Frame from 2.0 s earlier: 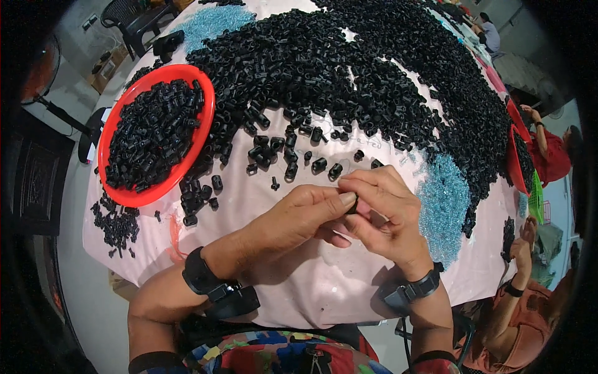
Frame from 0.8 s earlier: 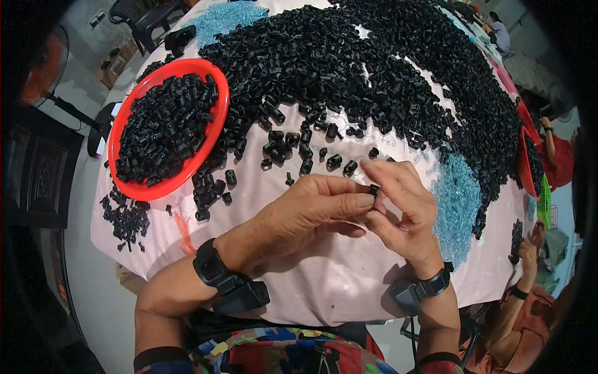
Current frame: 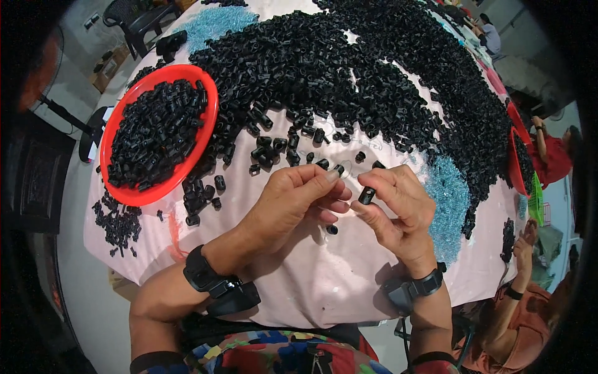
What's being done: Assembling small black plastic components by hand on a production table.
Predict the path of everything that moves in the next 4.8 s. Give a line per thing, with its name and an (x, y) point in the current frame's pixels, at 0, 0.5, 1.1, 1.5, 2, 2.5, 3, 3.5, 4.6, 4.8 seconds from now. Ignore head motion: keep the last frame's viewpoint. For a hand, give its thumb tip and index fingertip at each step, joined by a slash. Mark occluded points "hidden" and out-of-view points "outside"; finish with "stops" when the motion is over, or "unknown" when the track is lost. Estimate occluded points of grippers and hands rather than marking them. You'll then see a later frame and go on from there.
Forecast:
black plastic cylindrical assembly: (366, 195) (353, 186) hidden hidden hidden hidden hidden hidden hidden hidden
left hand: (330, 172)/(341, 185) (355, 198)/(353, 209) (249, 188)/(252, 164) outside outside (315, 189)/(318, 169) (322, 215)/(330, 196) (325, 176)/(330, 158) (347, 194)/(350, 177) (350, 194)/(352, 177)
right hand: (357, 206)/(360, 177) (350, 212)/(352, 179) (358, 188)/(356, 175) (363, 178)/(359, 161) (369, 175)/(368, 159) (390, 163)/(392, 156) (408, 164)/(410, 166) (398, 163)/(396, 151) (368, 182)/(364, 171) (363, 186)/(359, 174)

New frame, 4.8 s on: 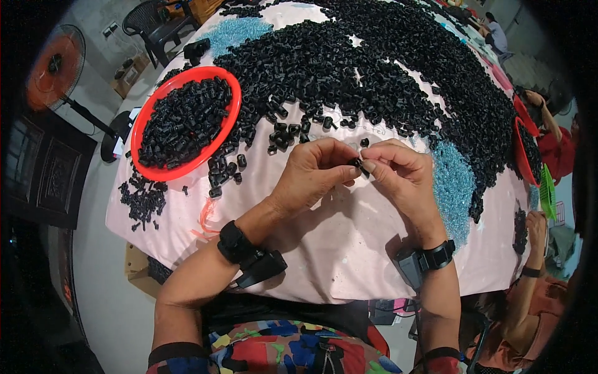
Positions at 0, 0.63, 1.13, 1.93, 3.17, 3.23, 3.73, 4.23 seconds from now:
black plastic cylindrical assembly: (356, 164) (357, 165) (348, 153) (344, 151) (351, 163) (350, 164) (354, 165) (357, 165)
left hand: (356, 172)/(358, 158) (357, 172)/(359, 159) (353, 162)/(354, 151) (349, 159)/(350, 149) (355, 172)/(359, 161) stops
right hand: (367, 163)/(363, 153) (372, 165)/(364, 153) (381, 154)/(374, 139) (369, 164)/(360, 151) (365, 170)/(362, 160) stops

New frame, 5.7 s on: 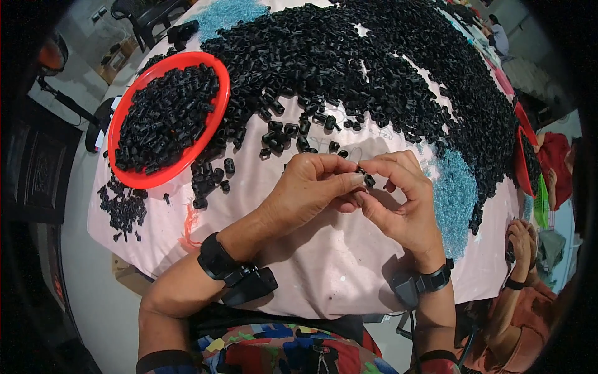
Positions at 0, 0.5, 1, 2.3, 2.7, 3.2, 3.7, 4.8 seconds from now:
black plastic cylindrical assembly: (367, 179) (368, 179) (367, 183) (368, 186) (375, 183) (208, 93) hidden hidden
left hand: (358, 178)/(363, 176) (364, 177)/(369, 183) (364, 185)/(374, 195) (364, 178)/(368, 183) (364, 172)/(370, 184) (210, 103)/(206, 92) (245, 111)/(246, 86) (330, 158)/(338, 149)
right hand: (364, 198)/(365, 167) (362, 195)/(361, 159) (357, 200)/(362, 167) (362, 199)/(364, 167) (365, 194)/(370, 166) (359, 191)/(359, 181) (406, 156)/(408, 145) (405, 159)/(404, 148)

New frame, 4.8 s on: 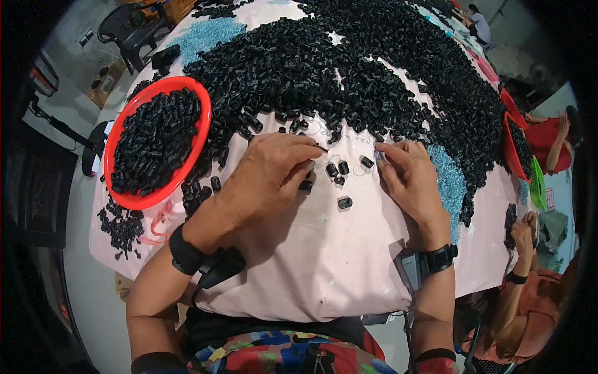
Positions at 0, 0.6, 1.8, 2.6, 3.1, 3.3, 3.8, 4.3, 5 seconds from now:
black plastic cylindrical assembly: hidden hidden hidden (340, 192) (340, 191) (312, 161) (329, 177) (337, 186) (339, 188)
small black plastic cap: hidden hidden hidden hidden hidden (341, 180) (353, 177) (348, 184) (347, 184)
left hand: (310, 168)/(317, 158) (359, 180)/(365, 159) (356, 163)/(355, 178) (332, 189)/(342, 192) (334, 192)/(344, 192) (309, 162)/(320, 164) (324, 177)/(333, 173) (333, 188)/(342, 185) (337, 192)/(343, 186)
right hand: (386, 161)/(384, 149) (374, 170)/(373, 177) (363, 177)/(362, 172) (357, 195)/(359, 193) (352, 196)/(349, 184) (359, 185)/(357, 171) (354, 185)/(353, 175) (352, 189)/(348, 176) (351, 190)/(344, 176)

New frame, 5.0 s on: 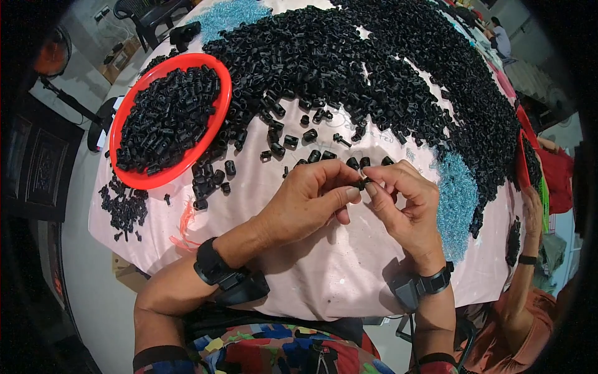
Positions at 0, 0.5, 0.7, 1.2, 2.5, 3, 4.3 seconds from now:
left hand: (357, 189)/(362, 183) (352, 195)/(356, 194) (353, 197)/(356, 196) (356, 180)/(363, 182) (353, 194)/(360, 185) (348, 196)/(354, 189) (356, 185)/(359, 186)
right hand: (371, 188)/(366, 173) (372, 193)/(369, 182) (372, 195)/(368, 186) (376, 191)/(373, 179) (368, 192)/(367, 181) stops

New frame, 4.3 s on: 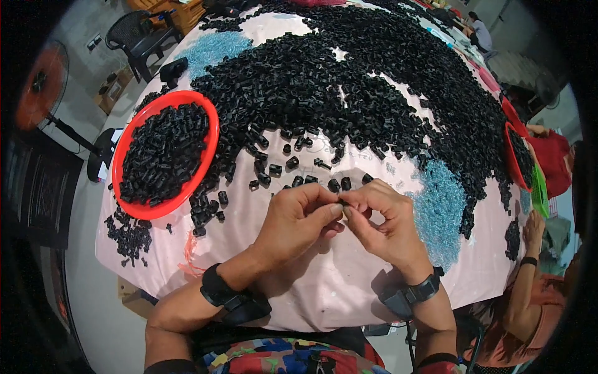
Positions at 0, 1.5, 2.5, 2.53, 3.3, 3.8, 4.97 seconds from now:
black plastic cylindrical assembly: (341, 203) (351, 206) (351, 204) (350, 205) (360, 202) (359, 201) hidden
left hand: (338, 205)/(342, 205) (346, 209)/(359, 221) (347, 202)/(369, 217) (347, 202)/(368, 218) (345, 195)/(364, 204) (341, 191)/(358, 203) unknown
right hand: (347, 214)/(345, 200) (348, 221)/(345, 194) (348, 222)/(345, 190) (348, 222)/(345, 192) (351, 215)/(350, 185) (349, 214)/(352, 185) (353, 193)/(350, 180)

